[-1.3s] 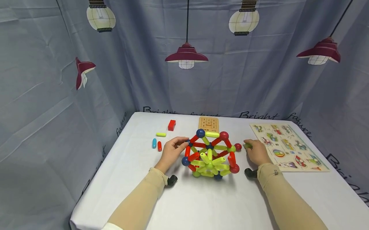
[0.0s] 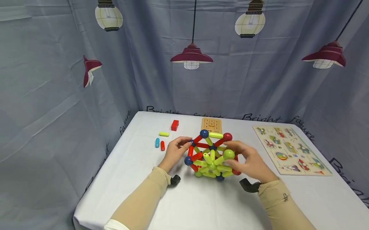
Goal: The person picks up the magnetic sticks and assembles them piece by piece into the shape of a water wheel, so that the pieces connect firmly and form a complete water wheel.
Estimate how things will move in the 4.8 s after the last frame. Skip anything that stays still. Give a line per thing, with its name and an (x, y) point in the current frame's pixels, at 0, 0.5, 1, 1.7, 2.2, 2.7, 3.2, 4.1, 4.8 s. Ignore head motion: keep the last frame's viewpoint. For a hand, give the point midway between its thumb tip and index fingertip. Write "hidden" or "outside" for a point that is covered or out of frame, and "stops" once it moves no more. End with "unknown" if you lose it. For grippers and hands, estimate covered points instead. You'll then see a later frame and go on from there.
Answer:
short red magnetic stick: (163, 146) (163, 146) (163, 146) (163, 146) (163, 146) (163, 146) (165, 146) (169, 148) (198, 140)
left hand: (195, 141) (195, 141) (195, 141) (195, 141) (195, 141) (195, 142) (181, 139) (173, 147) (202, 141)

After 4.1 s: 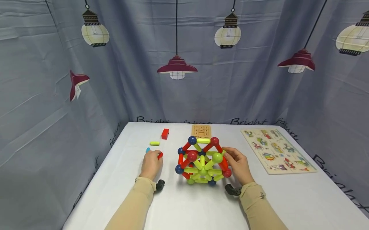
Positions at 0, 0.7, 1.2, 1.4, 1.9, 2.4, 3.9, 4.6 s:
short red magnetic stick: (160, 156) (187, 146) (190, 145) stops
short blue magnetic stick: (148, 150) (148, 150) (148, 150) (148, 150) (157, 144) (167, 137) (215, 148) (215, 148)
short yellow-green magnetic stick: (155, 143) (155, 143) (155, 143) (155, 143) (155, 143) hidden hidden (165, 133)
left hand: (164, 155) (191, 146) (192, 141) (193, 141) (158, 141) (172, 141) (169, 123) (169, 136)

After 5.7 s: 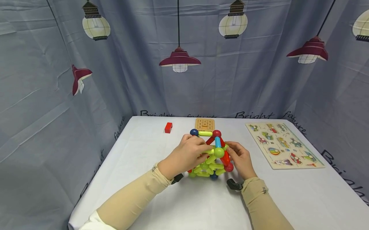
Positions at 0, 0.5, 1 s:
right hand: (230, 145) (230, 145) (225, 170)

